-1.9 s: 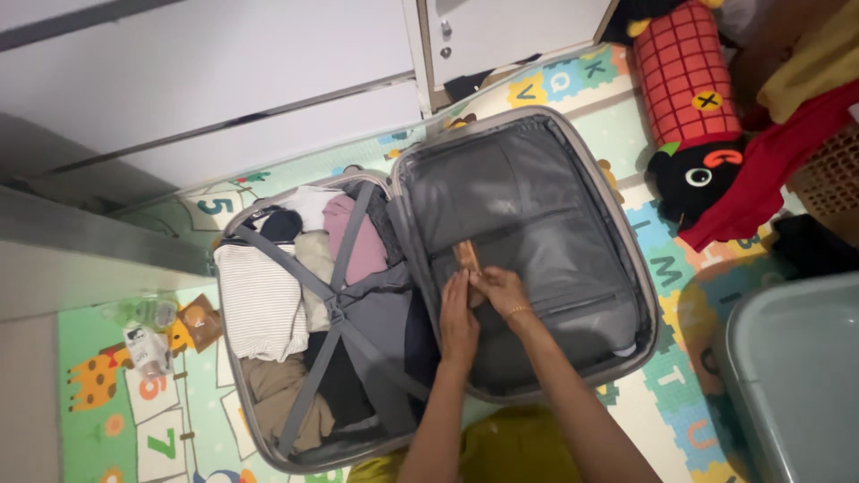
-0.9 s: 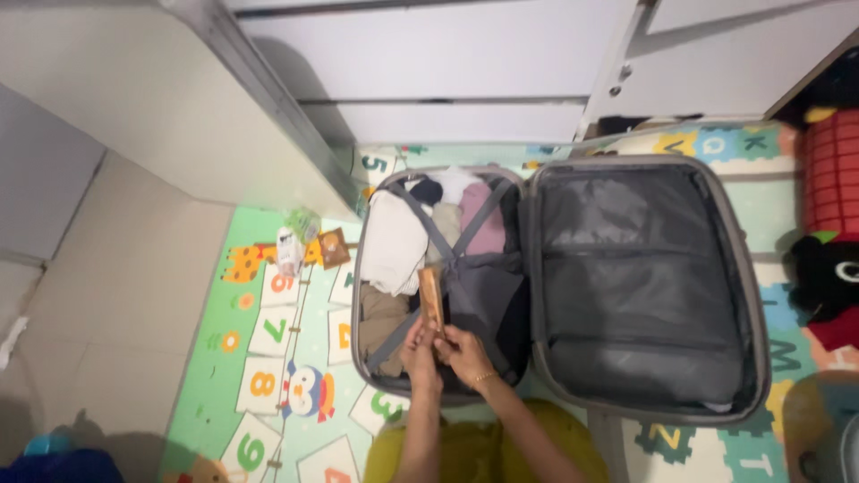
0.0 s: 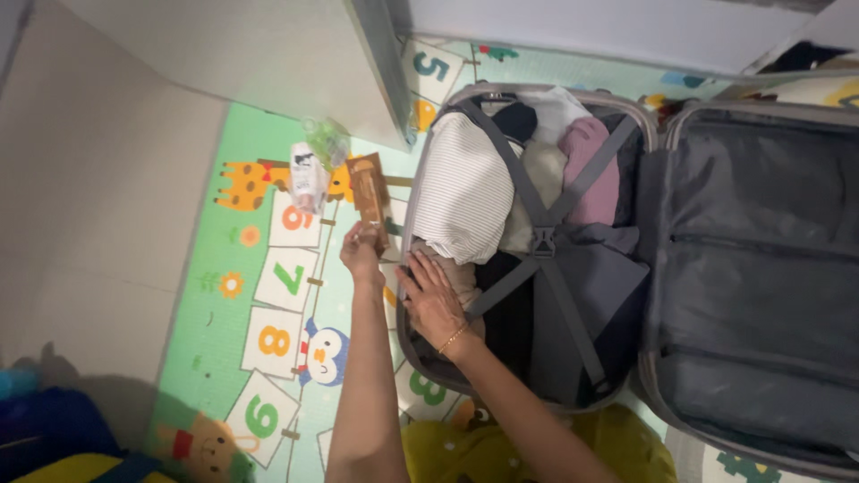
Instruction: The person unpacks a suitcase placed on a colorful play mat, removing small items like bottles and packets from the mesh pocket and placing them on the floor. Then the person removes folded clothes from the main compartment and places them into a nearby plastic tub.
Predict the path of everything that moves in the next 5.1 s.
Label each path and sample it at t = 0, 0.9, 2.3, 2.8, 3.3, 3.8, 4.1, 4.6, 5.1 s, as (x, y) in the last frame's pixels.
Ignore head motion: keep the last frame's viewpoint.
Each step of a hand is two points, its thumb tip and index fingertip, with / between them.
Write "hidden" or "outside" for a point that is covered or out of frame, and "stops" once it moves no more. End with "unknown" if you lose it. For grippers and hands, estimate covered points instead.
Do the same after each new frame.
left hand: (372, 231)/(362, 223) (385, 236)/(388, 201) (706, 397)/(709, 356) (719, 356)/(726, 318) (779, 325)/(780, 287) (746, 293)/(730, 262) (742, 297)/(725, 265) (732, 296)/(713, 262) (724, 297)/(720, 260)
right hand: (409, 299)/(398, 263) (414, 305)/(400, 273) (670, 372)/(698, 331) (693, 367)/(719, 334) (793, 328)/(825, 299) (763, 270)/(774, 258) (726, 212)/(728, 204) (677, 233)/(678, 222) (739, 268)/(727, 263)

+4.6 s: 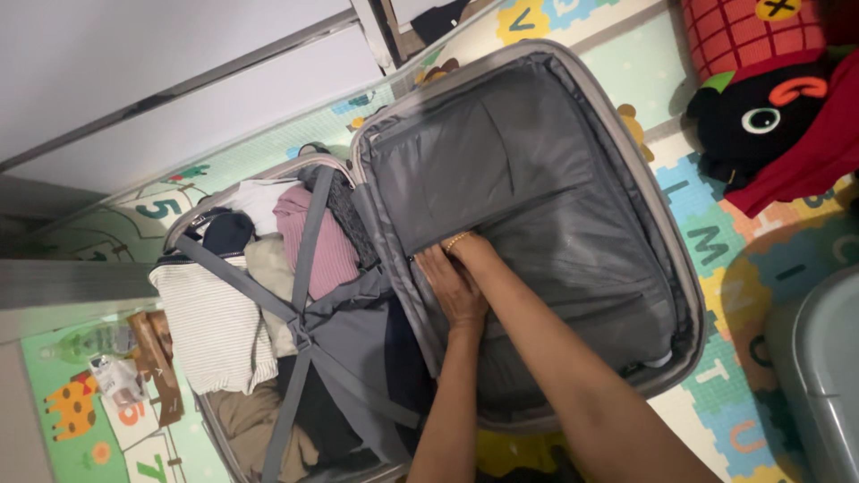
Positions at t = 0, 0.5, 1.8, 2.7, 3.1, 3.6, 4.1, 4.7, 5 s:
long brown packet with orange insert: hidden (466, 244) (377, 390) (147, 366) (160, 360) stops
brown sachet with white letter A: hidden hidden (479, 234) (479, 234) (479, 234) (479, 234) (506, 261) (482, 267) (469, 270)
left hand: (468, 261)/(435, 243) (464, 265)/(438, 239) (379, 405)/(379, 384) (188, 382)/(158, 370) (197, 397)/(182, 392) (257, 482)/(244, 479) (250, 482)/(224, 480) (455, 282)/(447, 249) (466, 312)/(439, 278)
right hand: (424, 217)/(424, 204) (472, 226)/(467, 223) (408, 414)/(410, 395) outside/(290, 468) outside/(306, 475) (348, 450)/(341, 432) (478, 257)/(509, 243) (471, 237)/(481, 231) (484, 278)/(476, 266)

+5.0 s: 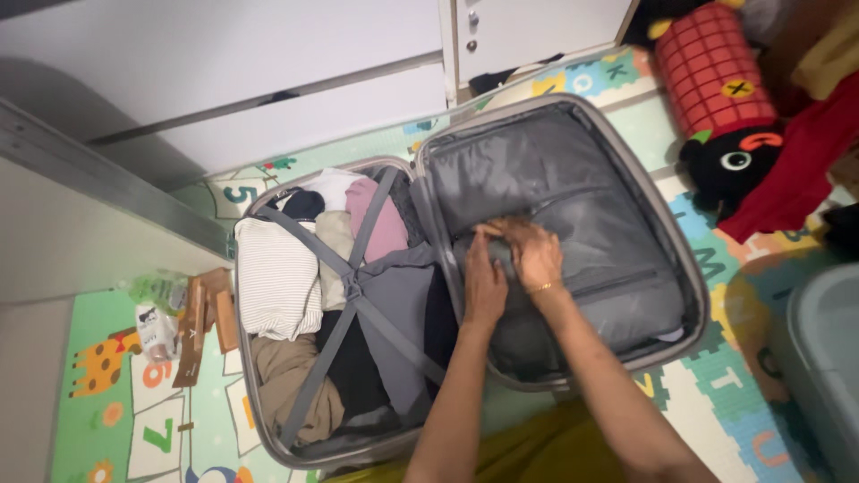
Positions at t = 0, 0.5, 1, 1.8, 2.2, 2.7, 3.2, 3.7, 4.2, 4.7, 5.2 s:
brown sachet with white letter A: (502, 229) (468, 299) (395, 359) (307, 381) (215, 357) (208, 332) stops
left hand: (498, 260)/(479, 229) (473, 310)/(459, 281) (398, 377)/(386, 359) (297, 416)/(287, 394) (220, 398)/(207, 385) (219, 353)/(214, 340) (236, 355)/(230, 330) (307, 379)/(279, 361) (322, 386)/(288, 364) (325, 390)/(294, 370) (371, 397)/(329, 379)
right hand: (512, 242)/(507, 233) (486, 330)/(493, 305) (416, 378)/(416, 364) (336, 397)/(334, 384) (263, 387)/(261, 348) (238, 412)/(211, 383) (252, 396)/(229, 376) (326, 451)/(320, 398) (337, 453)/(341, 405) (342, 467)/(340, 419) (434, 394)/(425, 366)

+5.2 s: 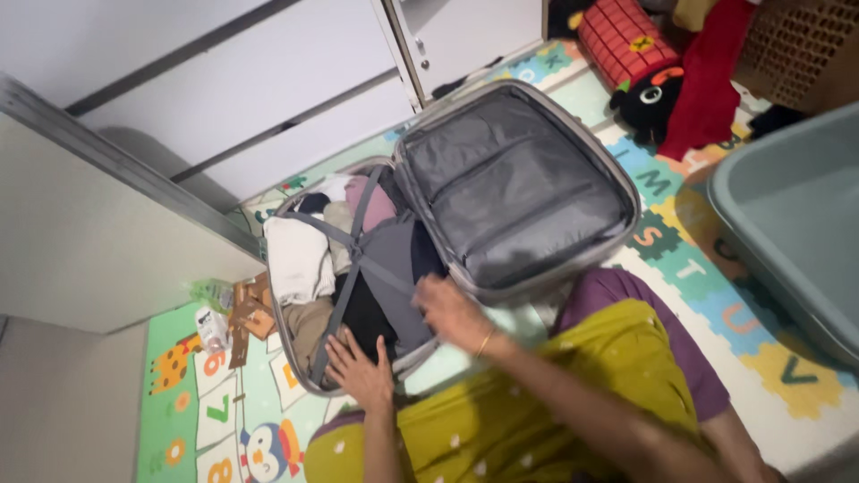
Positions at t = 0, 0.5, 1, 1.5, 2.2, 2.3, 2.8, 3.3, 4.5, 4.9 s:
brown sachet with narrow orange insert: hidden hidden hidden hidden hidden hidden hidden hidden (489, 231) (481, 253)
left hand: (379, 339)/(343, 330) (383, 327)/(347, 321) (473, 274)/(453, 249) (486, 239)/(474, 223) (477, 196)/(459, 183) (474, 191)/(458, 185) (469, 189)/(454, 182) (471, 187)/(454, 174) (474, 221)/(464, 198) (466, 272)/(477, 268)
right hand: (428, 321)/(416, 298) (475, 281)/(477, 247) (484, 255)/(488, 225) (486, 240)/(485, 211) (482, 185)/(487, 162) (487, 182)/(496, 173) (484, 141)/(491, 127) (489, 149)/(493, 136) (498, 240)/(500, 225) (494, 258)/(496, 259)

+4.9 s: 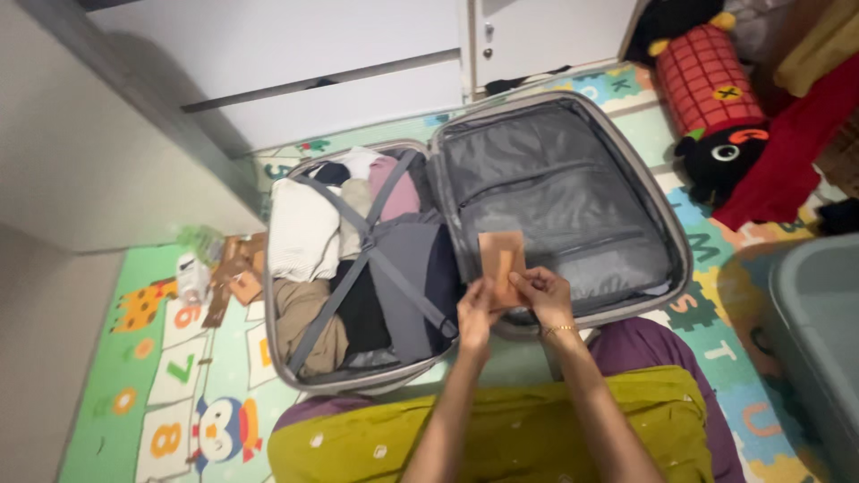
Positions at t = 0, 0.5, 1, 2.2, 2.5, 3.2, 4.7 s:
brown sachet with narrow orange insert: (503, 268) (427, 280) (327, 293) (241, 262) stops
left hand: (484, 285)/(495, 282) (420, 308)/(424, 305) (327, 325)/(324, 320) (232, 293)/(214, 286) (245, 312)/(247, 306) (462, 302)/(455, 274) (511, 178)/(508, 182)
right hand: (516, 277)/(518, 279) (441, 308)/(442, 289) (348, 322)/(348, 289) (262, 330)/(247, 302) (257, 335)/(246, 307) (441, 321)/(433, 282) (525, 188)/(535, 179)

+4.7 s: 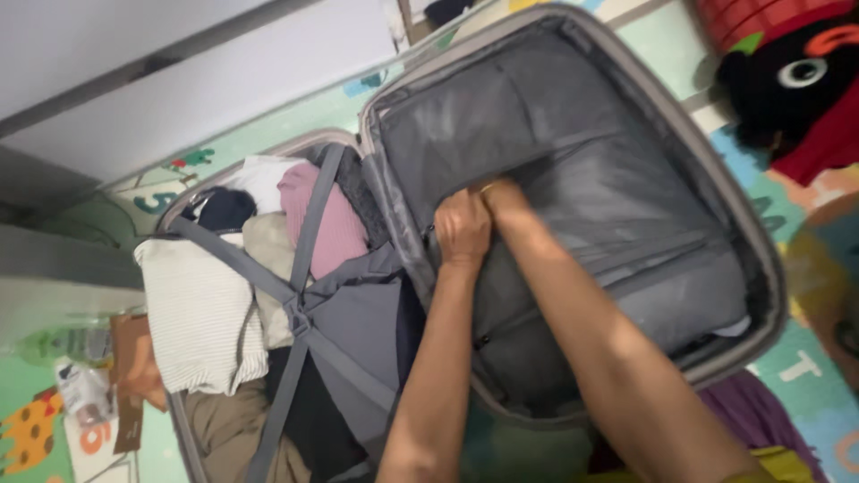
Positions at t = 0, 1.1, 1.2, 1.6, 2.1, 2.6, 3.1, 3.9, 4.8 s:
brown sachet with square orange insert: hidden hidden hidden hidden (500, 252) (507, 361) outside (107, 393) (121, 467)
left hand: (473, 192)/(470, 195) (468, 203)/(463, 201) (468, 203)/(463, 197) (467, 205)/(461, 212) (477, 266)/(464, 234) (486, 333)/(487, 318) (369, 451)/(367, 440) (123, 385)/(93, 380) outside/(347, 459)
right hand: (491, 186)/(502, 170) (560, 145)/(532, 122) (566, 149)/(532, 124) (516, 164)/(515, 150) (510, 253)/(504, 224) (508, 339)/(500, 327) (420, 467)/(419, 444) outside/(330, 479) outside

